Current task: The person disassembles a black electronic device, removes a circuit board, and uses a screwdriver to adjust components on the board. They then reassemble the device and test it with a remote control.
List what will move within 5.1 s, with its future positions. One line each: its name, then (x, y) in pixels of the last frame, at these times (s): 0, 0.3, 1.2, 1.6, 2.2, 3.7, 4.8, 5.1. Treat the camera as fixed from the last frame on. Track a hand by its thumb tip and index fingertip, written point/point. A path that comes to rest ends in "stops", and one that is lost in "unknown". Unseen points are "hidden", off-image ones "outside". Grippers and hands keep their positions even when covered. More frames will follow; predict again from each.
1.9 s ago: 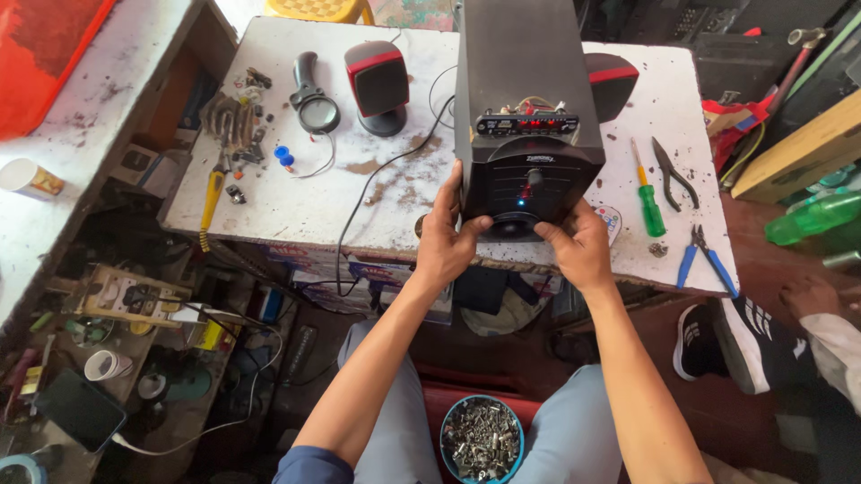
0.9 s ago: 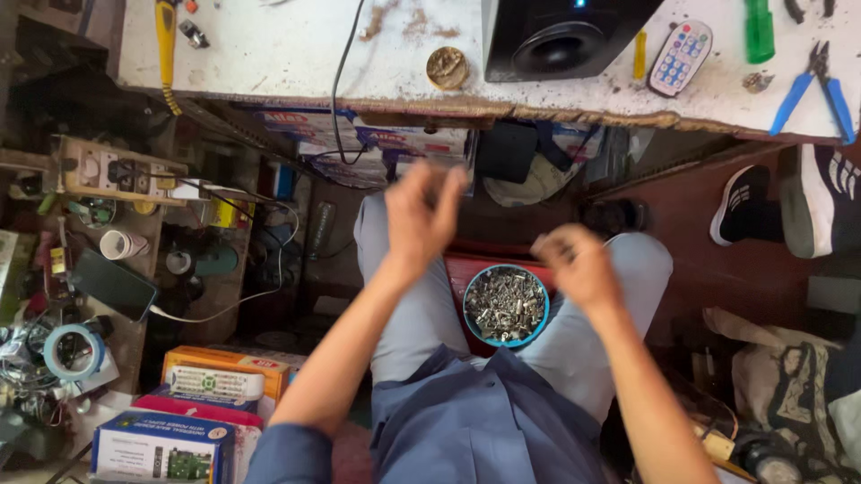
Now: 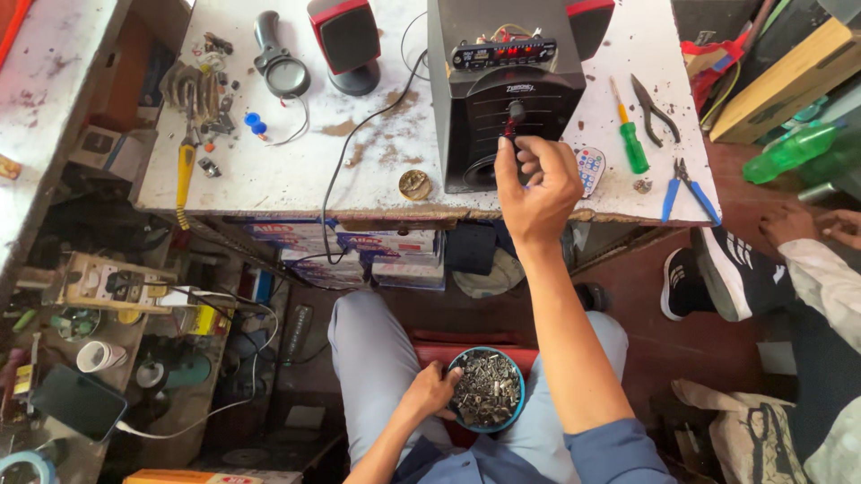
left hand: (460, 368)/(445, 373) (453, 367)/(436, 358) (408, 383)/(400, 386) stops

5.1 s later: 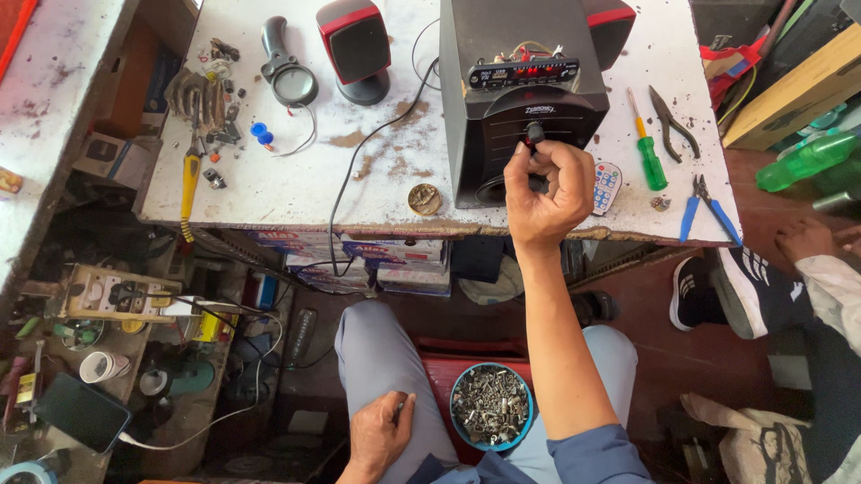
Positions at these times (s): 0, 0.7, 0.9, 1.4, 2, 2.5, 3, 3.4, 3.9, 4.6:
small grey remote control: (605, 187) (605, 187) (605, 187) (605, 187) (605, 187) (605, 187) (605, 187) (605, 187) (610, 179) (619, 293)
left hand: (412, 397)/(404, 403) (414, 397)/(405, 403) (413, 397)/(406, 403) (414, 397)/(407, 401) (414, 393)/(406, 397) (414, 392)/(406, 397) (424, 256)/(405, 232) (482, 340)/(472, 319) (469, 366)/(462, 351) (471, 361)/(472, 351)
right hand: (522, 147)/(537, 144) (523, 145)/(539, 144) (521, 146)/(541, 142) (524, 142)/(551, 128) (528, 129)/(548, 133) (528, 122)/(546, 131) (524, 264)/(530, 263) (555, 335)/(558, 329) (591, 174)/(629, 174) (618, 275)/(591, 237)

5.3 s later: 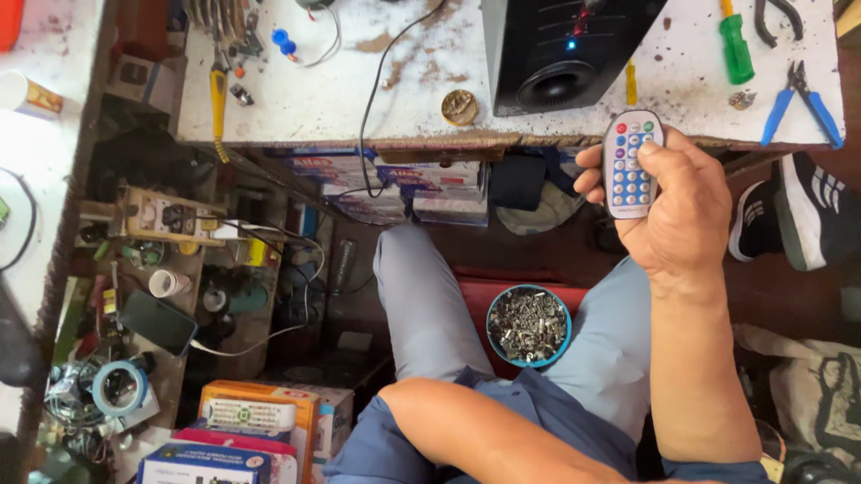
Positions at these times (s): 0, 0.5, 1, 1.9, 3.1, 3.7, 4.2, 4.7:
small grey remote control: (632, 164) (634, 125) (635, 102) (663, 93) (679, 88) stops
left hand: (726, 443)/(740, 433) (747, 435)/(762, 422) (763, 468)/(787, 457) (456, 345)/(446, 354) (454, 326)/(448, 343) stops
right hand: (655, 147)/(613, 131) (659, 100)/(612, 77) (665, 85)/(608, 41) (652, 74)/(611, 54) (651, 67)/(611, 43) stops

